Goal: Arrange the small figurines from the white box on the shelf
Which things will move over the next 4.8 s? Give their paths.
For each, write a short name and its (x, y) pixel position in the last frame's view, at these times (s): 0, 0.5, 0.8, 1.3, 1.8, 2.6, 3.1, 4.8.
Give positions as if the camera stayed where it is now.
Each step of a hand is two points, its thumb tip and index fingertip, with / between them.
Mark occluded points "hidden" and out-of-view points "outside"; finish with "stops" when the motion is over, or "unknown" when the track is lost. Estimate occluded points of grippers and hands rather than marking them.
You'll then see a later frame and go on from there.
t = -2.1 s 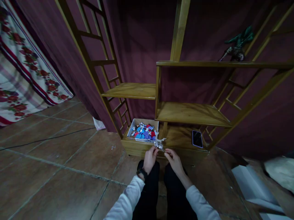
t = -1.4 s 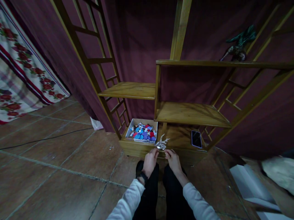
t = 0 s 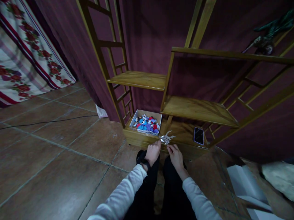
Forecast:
clear glass deer figurine: (166, 139) (167, 141) (167, 141) (164, 138) (166, 133) (182, 127) (189, 130) (176, 119)
left hand: (160, 146)/(160, 145) (159, 147)/(161, 145) (159, 148)/(161, 146) (160, 144)/(160, 143) (163, 142)/(163, 140) (177, 144)/(179, 136) (177, 145)/(184, 138) unknown
right hand: (169, 148)/(167, 146) (170, 148)/(167, 147) (169, 148)/(167, 147) (168, 148)/(165, 146) (175, 144)/(171, 140) (187, 133)/(181, 131) (187, 132)/(182, 128) (174, 141)/(172, 134)

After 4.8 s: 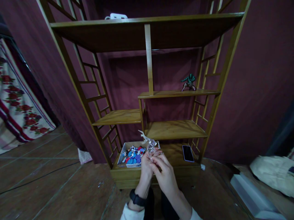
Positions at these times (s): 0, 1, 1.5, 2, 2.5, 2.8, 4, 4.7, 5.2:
clear glass deer figurine: (151, 145) (152, 143) (155, 140) (160, 139) (168, 144) (171, 147) (167, 149) (156, 153) (153, 162)
right hand: (153, 165)/(150, 159) (159, 161)/(157, 159) (168, 151)/(166, 148) (170, 148)/(168, 147) (171, 148)/(169, 146) (171, 149)/(167, 147) (169, 158)/(168, 158) (163, 166)/(161, 165) (159, 174)/(158, 175)

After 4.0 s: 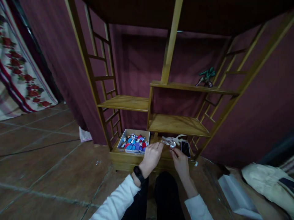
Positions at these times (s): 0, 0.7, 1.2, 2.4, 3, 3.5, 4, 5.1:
clear glass deer figurine: (171, 142) (159, 144) (153, 151) (154, 156) stops
left hand: (162, 148)/(163, 146) (156, 151)/(156, 150) (152, 159)/(153, 159) (151, 163)/(151, 162) (152, 164)/(151, 164) (150, 167)/(152, 166) (150, 168)/(151, 167) (152, 166)/(151, 165)
right hand: (172, 150)/(170, 149) (164, 156)/(162, 155) (158, 163)/(157, 164) (159, 166)/(157, 165) (159, 164)/(157, 164) (160, 165)/(158, 165) stops

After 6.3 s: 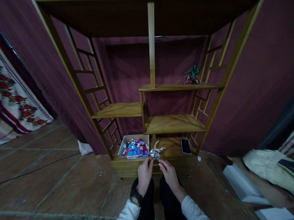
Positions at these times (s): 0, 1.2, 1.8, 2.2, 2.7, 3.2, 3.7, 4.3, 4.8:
clear glass deer figurine: (155, 153) (164, 121) (182, 72) (177, 64) (169, 69) (165, 73) (165, 73) stops
left hand: (152, 161)/(152, 161) (161, 132)/(160, 131) (177, 86)/(174, 87) (174, 75)/(171, 75) (169, 79)/(167, 77) (164, 80)/(162, 78) (166, 80)/(163, 77) stops
right hand: (161, 165)/(158, 162) (174, 135)/(169, 130) (192, 85)/(186, 84) (183, 73)/(181, 75) (175, 78)/(174, 79) (170, 81)/(170, 79) (170, 81)/(170, 79) (172, 80)/(173, 80) (173, 80)/(174, 80)

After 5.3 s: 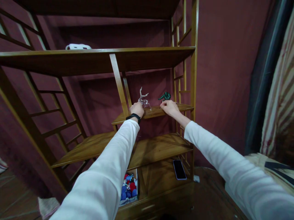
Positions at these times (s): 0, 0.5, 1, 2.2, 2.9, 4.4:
left hand: (144, 111)/(140, 108) (144, 110)/(140, 107) (144, 110)/(140, 107) (143, 110)/(141, 107) (145, 110)/(142, 107) (150, 117)/(150, 117)
right hand: (163, 106)/(161, 106) (169, 105)/(173, 104) (170, 105)/(176, 102) (161, 103)/(160, 104) (151, 108)/(151, 108) (158, 105)/(154, 102)

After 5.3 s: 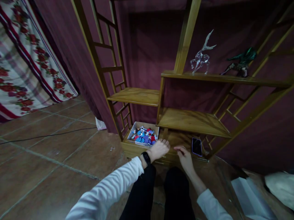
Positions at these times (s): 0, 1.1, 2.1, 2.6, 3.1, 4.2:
small figurine with blue base: hidden hidden (140, 133) (143, 134) (147, 137) (155, 137)
left hand: (168, 149)/(167, 149) (133, 138)/(131, 135) (143, 135)/(142, 132) (145, 133)/(141, 133) (148, 137)/(147, 136) (138, 139)/(138, 137)
right hand: (178, 151)/(174, 149) (158, 146)/(155, 145) (154, 142)/(150, 141) (153, 140)/(150, 136) (148, 141)/(148, 135) (153, 137)/(154, 136)

